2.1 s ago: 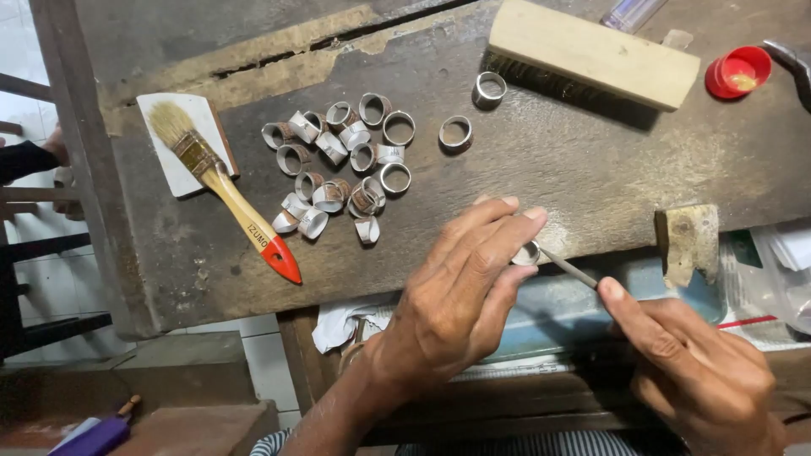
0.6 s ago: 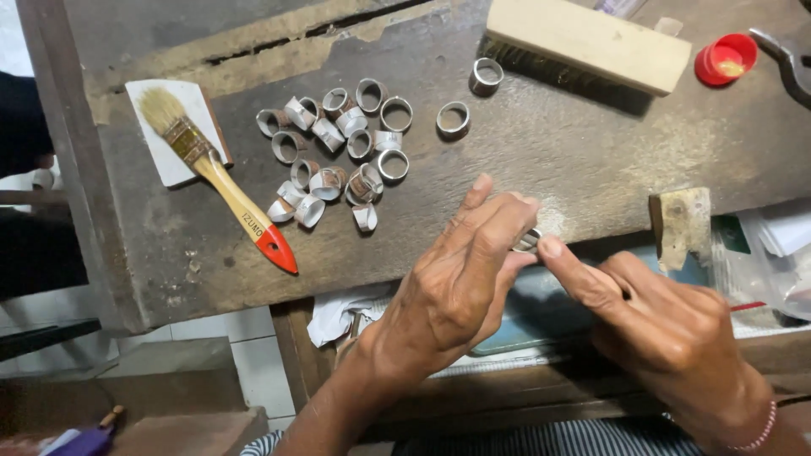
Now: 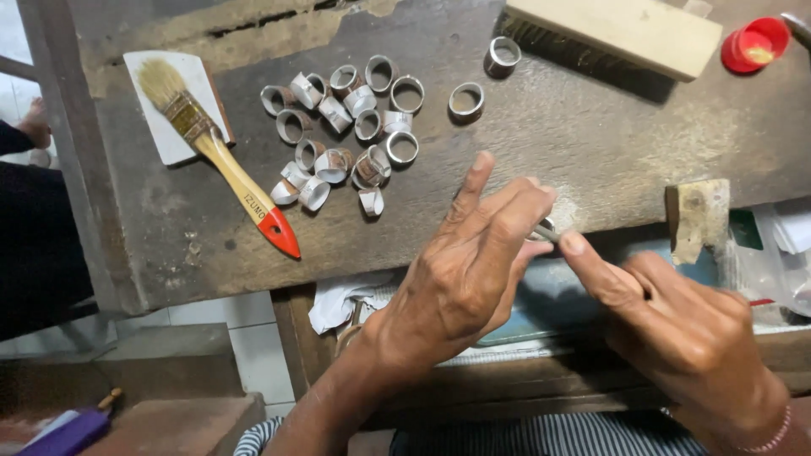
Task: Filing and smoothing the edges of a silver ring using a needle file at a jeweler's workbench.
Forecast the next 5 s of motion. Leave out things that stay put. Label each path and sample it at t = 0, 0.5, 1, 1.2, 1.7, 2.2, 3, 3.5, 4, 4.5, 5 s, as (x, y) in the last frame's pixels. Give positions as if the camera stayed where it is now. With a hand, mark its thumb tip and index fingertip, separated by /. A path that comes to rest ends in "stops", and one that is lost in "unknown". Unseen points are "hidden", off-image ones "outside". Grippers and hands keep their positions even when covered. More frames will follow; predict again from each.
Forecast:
needle file: (551, 237) (545, 227) (558, 244) (547, 226) (601, 235) (568, 254) (576, 247) (578, 255) (573, 255) (568, 252) (545, 227)
left hand: (539, 233)/(545, 198) (540, 233)/(544, 197) (547, 234)/(548, 195) (540, 230)/(550, 200) (561, 248)/(543, 177) (549, 235)/(542, 184) (550, 238)/(539, 182) (552, 243)/(539, 184) (554, 243)/(544, 190) (551, 239)/(541, 189) (544, 238)/(542, 174)
right hand: (624, 284)/(572, 243) (631, 266)/(566, 229) (632, 294)/(582, 253) (610, 274)/(560, 228) (641, 296)/(628, 248) (645, 303)/(596, 265) (660, 326)/(601, 260) (667, 326)/(605, 265) (658, 311)/(601, 263) (643, 298)/(595, 256) (625, 269)/(564, 235)

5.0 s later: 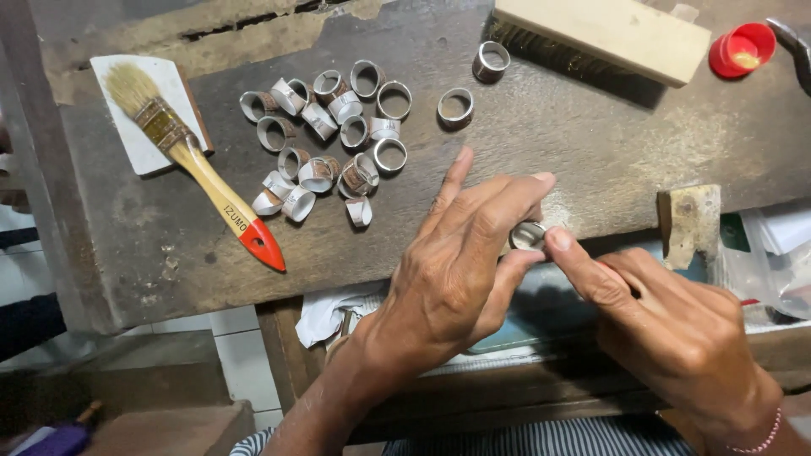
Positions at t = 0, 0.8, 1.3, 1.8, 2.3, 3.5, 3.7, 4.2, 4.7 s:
needle file: (540, 233) (559, 255) (548, 247) (536, 237) (532, 237) (556, 248) (554, 251) (548, 250) (624, 243)
left hand: (539, 244)/(538, 181) (539, 247)/(530, 190) (541, 248)/(530, 197) (534, 247)/(529, 197) (535, 247)/(525, 202) (542, 249)/(530, 183) (540, 245)/(529, 182) (538, 244)/(529, 189) (550, 266)/(528, 169)
right hand: (621, 275)/(559, 241) (633, 304)/(589, 262) (616, 281)/(566, 251) (599, 274)/(552, 242) (604, 290)/(551, 244) (637, 296)/(585, 253) (636, 308)/(580, 259) (644, 297)/(572, 256) (682, 327)/(658, 256)

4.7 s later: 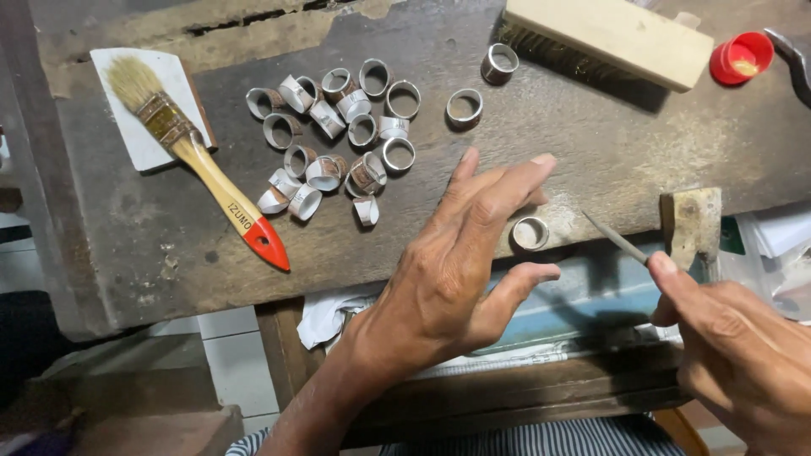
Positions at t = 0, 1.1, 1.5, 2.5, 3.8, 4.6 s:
needle file: (626, 246) (547, 230) (548, 235) (538, 228) (547, 238) (551, 239)
left hand: (557, 268)/(540, 171) (538, 242)/(538, 172) (536, 250)/(540, 163) (540, 252)/(528, 170) (531, 244)/(534, 171) (533, 244)/(539, 173)
right hand: (682, 329)/(660, 259) (624, 285)/(568, 240) (628, 290)/(571, 244) (634, 273)/(558, 241) (641, 320)/(572, 254) (631, 311)/(578, 255)

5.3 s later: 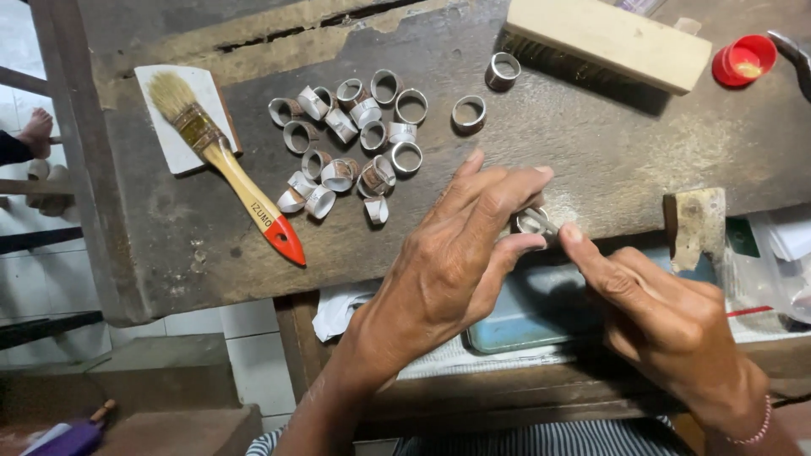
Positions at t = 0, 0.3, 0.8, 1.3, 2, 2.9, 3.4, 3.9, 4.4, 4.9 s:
silver ring: (532, 222) (543, 214) (553, 214) (556, 225) (601, 312) (562, 313) (565, 312) (560, 300) (555, 297) (559, 293)
needle file: (550, 228) (561, 229) (591, 238) (585, 220) (585, 228) (576, 229) (576, 231) (571, 231) (576, 240) (570, 237)
left hand: (537, 238)/(543, 174) (535, 234)/(535, 181) (550, 242)/(560, 221) (553, 248)/(556, 235) (627, 337)/(591, 313) (604, 341)/(541, 326) (608, 344)/(545, 323) (595, 329)/(549, 303) (591, 319)/(545, 299) (586, 297)/(548, 296)
right hand: (622, 275)/(573, 237) (630, 266)/(594, 234) (659, 284)/(630, 256) (673, 288)/(626, 249) (656, 288)/(618, 252) (636, 301)/(604, 252) (638, 298)/(604, 252) (643, 304)/(601, 255) (628, 300)/(615, 263) (626, 305)/(603, 259)

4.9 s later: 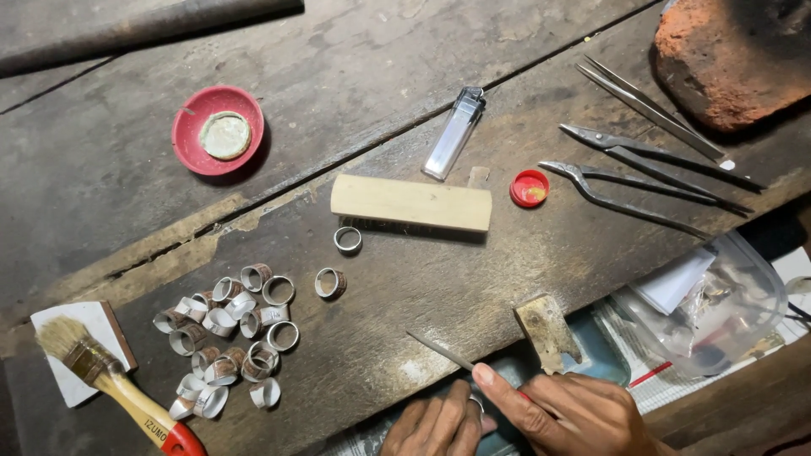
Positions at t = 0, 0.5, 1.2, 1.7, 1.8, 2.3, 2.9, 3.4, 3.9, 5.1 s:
left hand: (498, 403)/(467, 409) (496, 405)/(467, 408) (507, 420)/(463, 415) (493, 409)/(466, 415) (500, 413)/(465, 418) (479, 387)/(485, 388) (465, 395)/(477, 388) (469, 397)/(475, 391) (474, 396)/(468, 404) (469, 396)/(465, 411)
right hand: (517, 414)/(484, 372) (514, 412)/(483, 373) (496, 416)/(482, 371) (509, 410)/(483, 370) (521, 407)/(481, 371) (531, 404)/(483, 370) (533, 408)/(480, 369) (531, 402)/(480, 369) (527, 408)/(480, 368) (535, 402)/(480, 369)

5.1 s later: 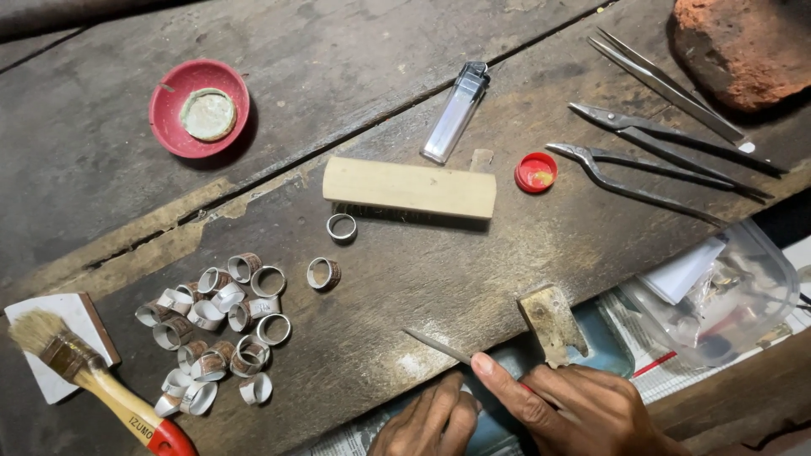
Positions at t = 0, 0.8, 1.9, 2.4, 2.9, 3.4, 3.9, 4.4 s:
silver ring: hidden hidden (465, 394) (491, 426) (486, 419) (487, 421) (489, 419) (484, 404)
left hand: (469, 390)/(465, 405) (457, 391)/(474, 381) (459, 391)/(480, 386) (505, 434)/(505, 416) (503, 442)/(493, 401) (501, 436)/(498, 402) (500, 441)/(493, 402) (494, 429)/(485, 388)
right hand: (539, 397)/(482, 363) (534, 400)/(480, 363) (533, 400)/(480, 362) (528, 405)/(480, 363) (529, 404)/(478, 363) (533, 406)/(480, 363) (543, 400)/(481, 364) (521, 378)/(487, 352)

